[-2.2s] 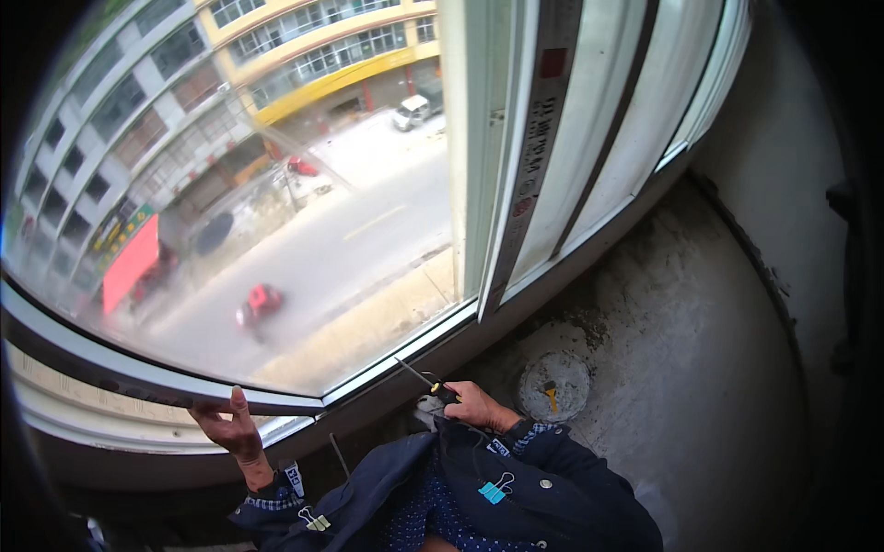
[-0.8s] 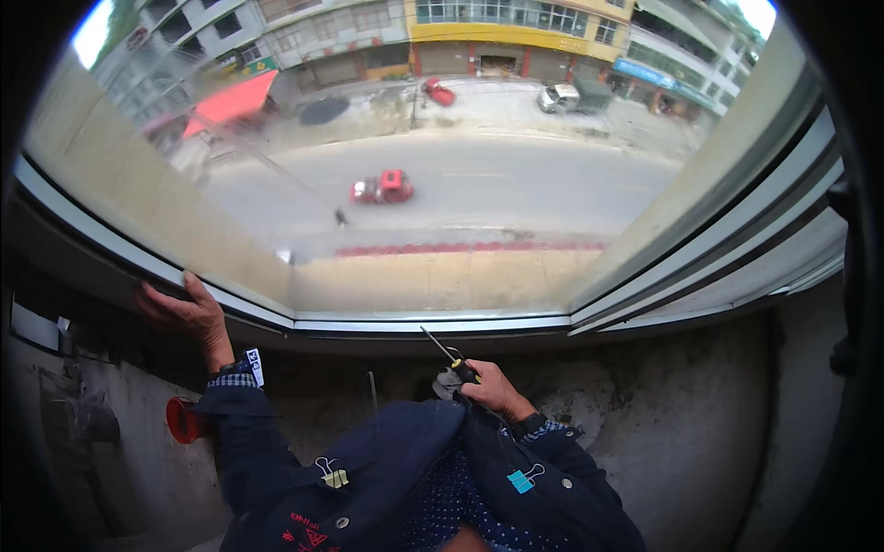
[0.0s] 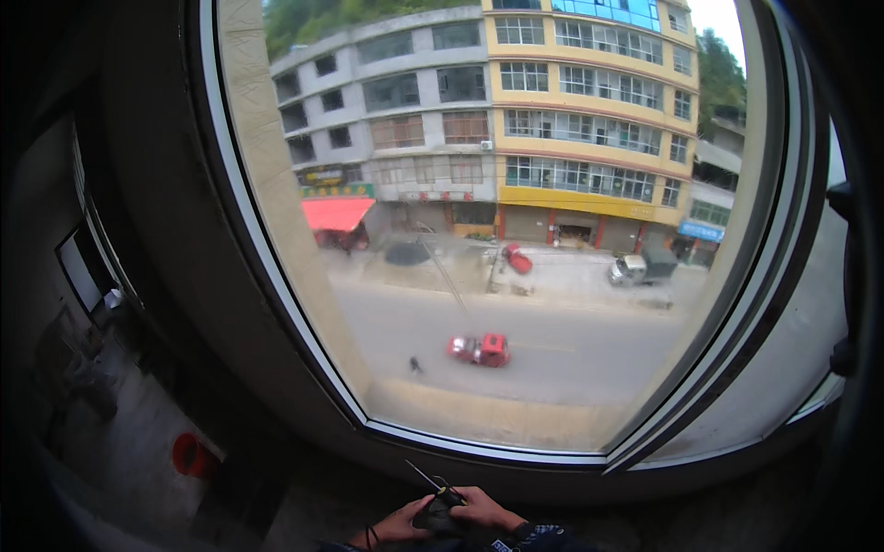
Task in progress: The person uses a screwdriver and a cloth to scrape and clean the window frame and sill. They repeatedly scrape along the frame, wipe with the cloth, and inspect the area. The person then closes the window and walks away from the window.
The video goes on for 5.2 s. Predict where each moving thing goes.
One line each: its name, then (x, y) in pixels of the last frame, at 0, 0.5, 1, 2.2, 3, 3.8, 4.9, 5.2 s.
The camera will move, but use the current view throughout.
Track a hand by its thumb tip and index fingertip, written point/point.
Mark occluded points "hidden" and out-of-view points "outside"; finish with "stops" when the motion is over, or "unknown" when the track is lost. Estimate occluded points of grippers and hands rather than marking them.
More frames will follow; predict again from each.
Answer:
black and yellow screwdriver: (441, 489) (465, 414) (385, 336) (418, 512) (305, 515) (209, 496) (131, 433) (135, 427)
grey cleaning cloth: (435, 516) (402, 512) hidden outside (301, 551) (220, 527) (136, 450) (135, 433)
left hand: (436, 532)/(437, 501) (397, 522)/(403, 519) (387, 525)/(388, 523) outside outside (219, 527)/(232, 541) (144, 462)/(147, 463) (133, 461)/(136, 464)
right hand: (449, 512)/(440, 506) (460, 438)/(455, 426) (385, 364)/(380, 349) (415, 532)/(423, 533) (309, 534)/(319, 533) (213, 506)/(219, 505) (133, 441)/(134, 440) (137, 430)/(139, 430)

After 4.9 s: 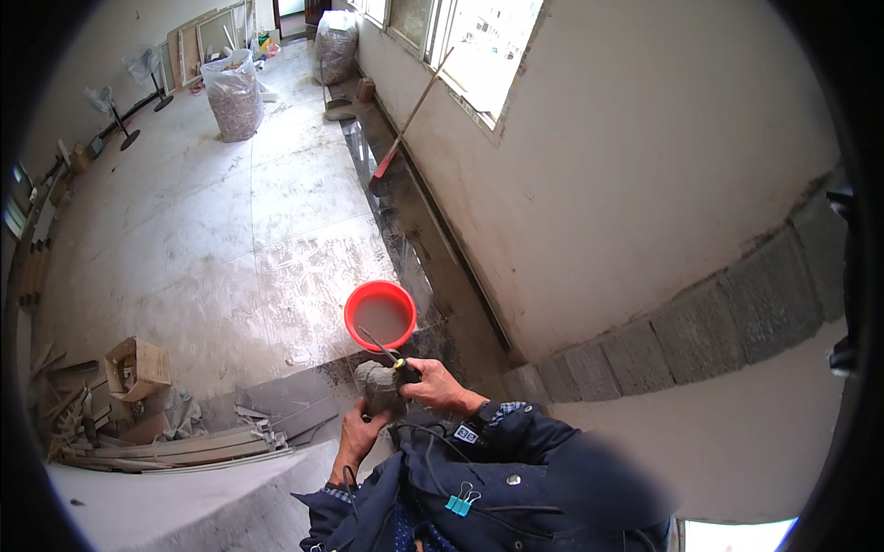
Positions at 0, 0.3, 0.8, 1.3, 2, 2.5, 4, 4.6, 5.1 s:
black and yellow screwdriver: (396, 362) (371, 304) (378, 287) (351, 272) (357, 210) (389, 139) (461, 96) (457, 95) hidden
grey cleaning cloth: (377, 385) (362, 314) (370, 292) (363, 273) hidden hidden hidden hidden hidden
left hand: (387, 415)/(377, 399) (324, 363)/(319, 358) (287, 332)/(289, 333) (253, 263)/(257, 267) (266, 205)/(267, 212) (274, 181)/(275, 186) (328, 123)/(328, 128) stops
right hand: (404, 389)/(397, 379) (379, 321)/(376, 316) (380, 300)/(385, 299) (344, 284)/(353, 288) (349, 206)/(355, 220) (385, 140)/(385, 155) (456, 97)/(460, 94) (451, 98)/(453, 92) (446, 92)/(449, 88)

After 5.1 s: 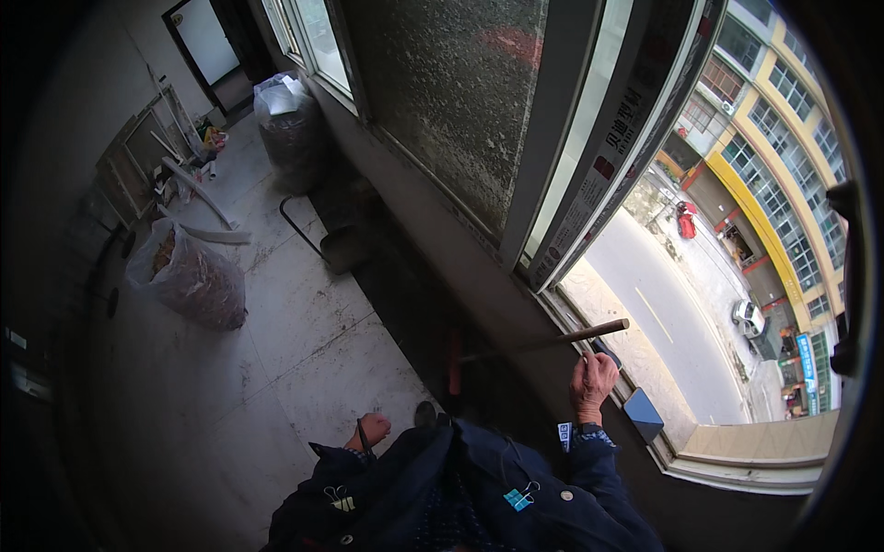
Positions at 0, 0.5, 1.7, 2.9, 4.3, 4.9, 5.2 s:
left hand: (387, 423)/(388, 428) (364, 427)/(365, 431) (229, 333)/(234, 337) (206, 210)/(207, 215) (212, 141)/(210, 143) (214, 124)/(213, 126) (216, 107)/(218, 110)
right hand: (582, 360)/(587, 353) (452, 396)/(457, 392) (281, 254)/(285, 258) (257, 160)/(259, 164) (255, 102)/(257, 104) (255, 90)/(257, 91) (250, 87)/(251, 89)

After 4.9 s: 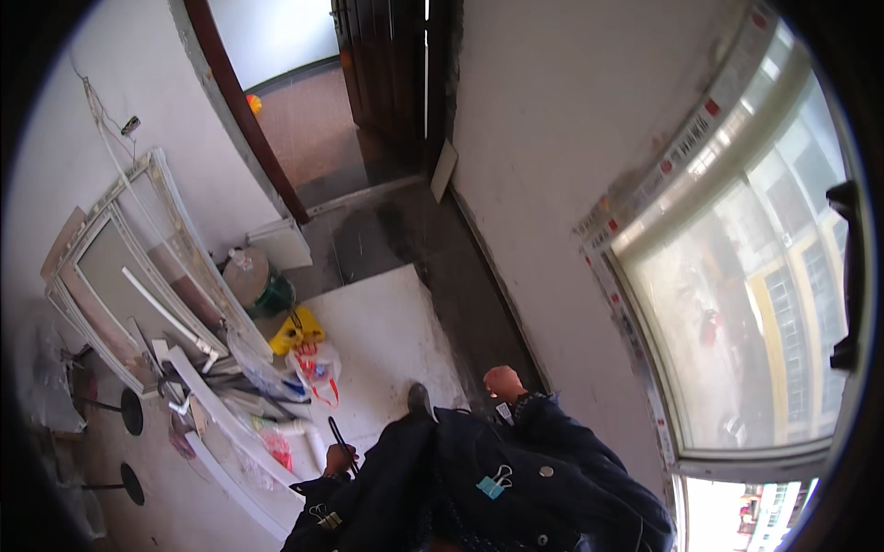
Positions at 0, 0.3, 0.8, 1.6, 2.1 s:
left hand: (352, 449)/(353, 457) (337, 364)/(342, 369) (324, 313)/(324, 321) (310, 224)/(313, 230) (321, 214)/(321, 222)
right hand: (487, 386)/(488, 385) (462, 348)/(462, 351) (438, 236)/(439, 243) (408, 174)/(408, 181) (389, 151)/(389, 155)

